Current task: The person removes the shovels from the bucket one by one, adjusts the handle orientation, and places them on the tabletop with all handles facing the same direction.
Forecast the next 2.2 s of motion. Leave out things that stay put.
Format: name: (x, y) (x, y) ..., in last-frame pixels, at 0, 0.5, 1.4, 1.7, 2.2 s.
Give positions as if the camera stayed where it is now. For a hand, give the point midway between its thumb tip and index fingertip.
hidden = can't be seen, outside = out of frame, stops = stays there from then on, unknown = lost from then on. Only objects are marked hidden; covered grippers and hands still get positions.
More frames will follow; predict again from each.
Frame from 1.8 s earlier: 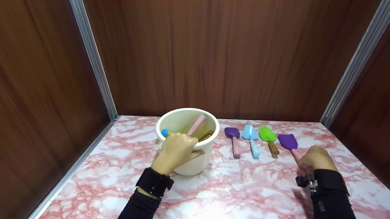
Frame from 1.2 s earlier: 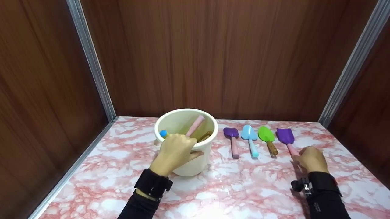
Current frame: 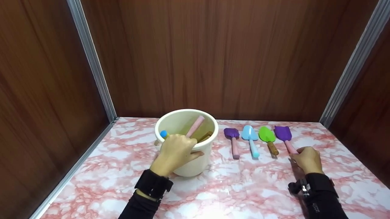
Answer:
right hand: (297, 151) (297, 152) (289, 125) (228, 121) unknown

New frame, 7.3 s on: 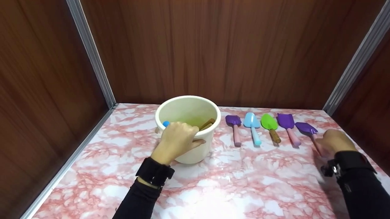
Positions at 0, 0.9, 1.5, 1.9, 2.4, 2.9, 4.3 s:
right hand: (322, 139) (329, 152) (325, 144) (321, 140) (323, 143) (323, 143) (206, 114)

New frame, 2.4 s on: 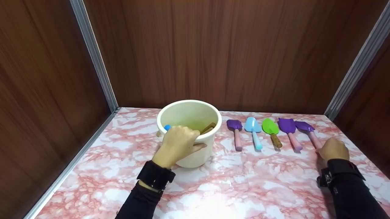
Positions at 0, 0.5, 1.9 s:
right hand: (325, 148) (325, 148) (207, 118)

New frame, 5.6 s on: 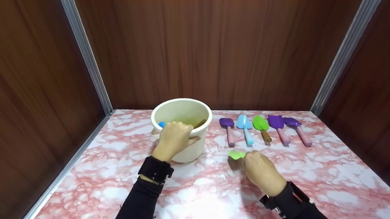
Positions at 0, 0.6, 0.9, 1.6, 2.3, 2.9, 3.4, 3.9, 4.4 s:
light green shovel with wooden handle: (240, 157) (235, 161) (235, 164) (235, 163) (235, 164) (236, 164) (236, 165) (233, 169) (233, 169)
right hand: (251, 162) (242, 168) (239, 176) (238, 174) (236, 174) (237, 173) (237, 171) (221, 128) (191, 124)

